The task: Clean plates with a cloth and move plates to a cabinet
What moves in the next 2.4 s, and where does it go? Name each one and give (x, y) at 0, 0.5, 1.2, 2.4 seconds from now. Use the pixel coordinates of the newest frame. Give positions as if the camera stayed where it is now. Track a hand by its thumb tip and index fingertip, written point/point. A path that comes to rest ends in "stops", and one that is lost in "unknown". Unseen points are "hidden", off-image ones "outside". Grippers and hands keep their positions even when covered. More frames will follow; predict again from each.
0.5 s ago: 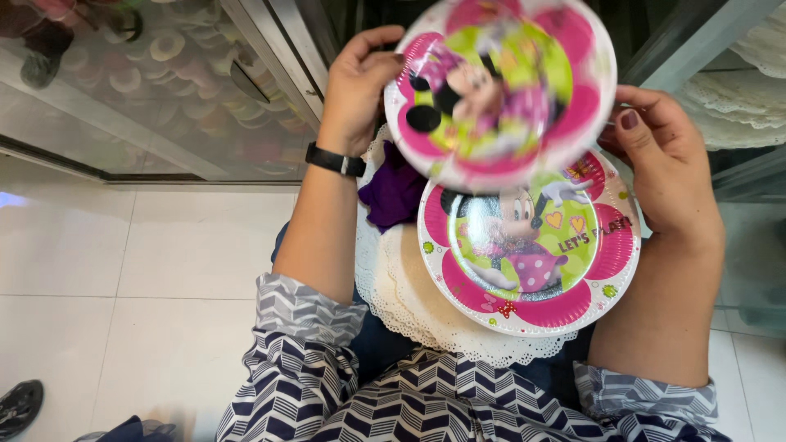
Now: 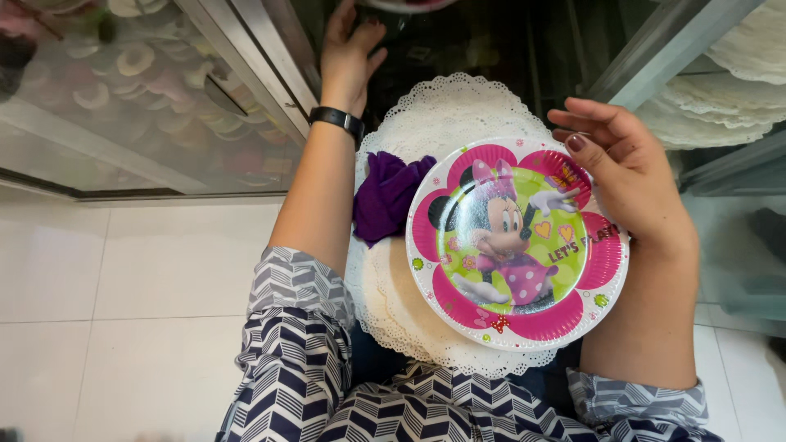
Minnie Mouse paper plate: (411, 5) (405, 4) (390, 2) hidden
Minnie Mouse paper plate: (517, 242) (517, 237) (509, 207) (514, 219)
purple cloth: (387, 194) (387, 194) (371, 152) (487, 283)
left hand: (382, 29)/outside (409, 128)/(416, 92) (355, 159)/(380, 137) (487, 288)/(486, 281)
right hand: (575, 142)/(571, 107) (551, 163)/(545, 130) (570, 135)/(571, 94) (565, 146)/(548, 117)

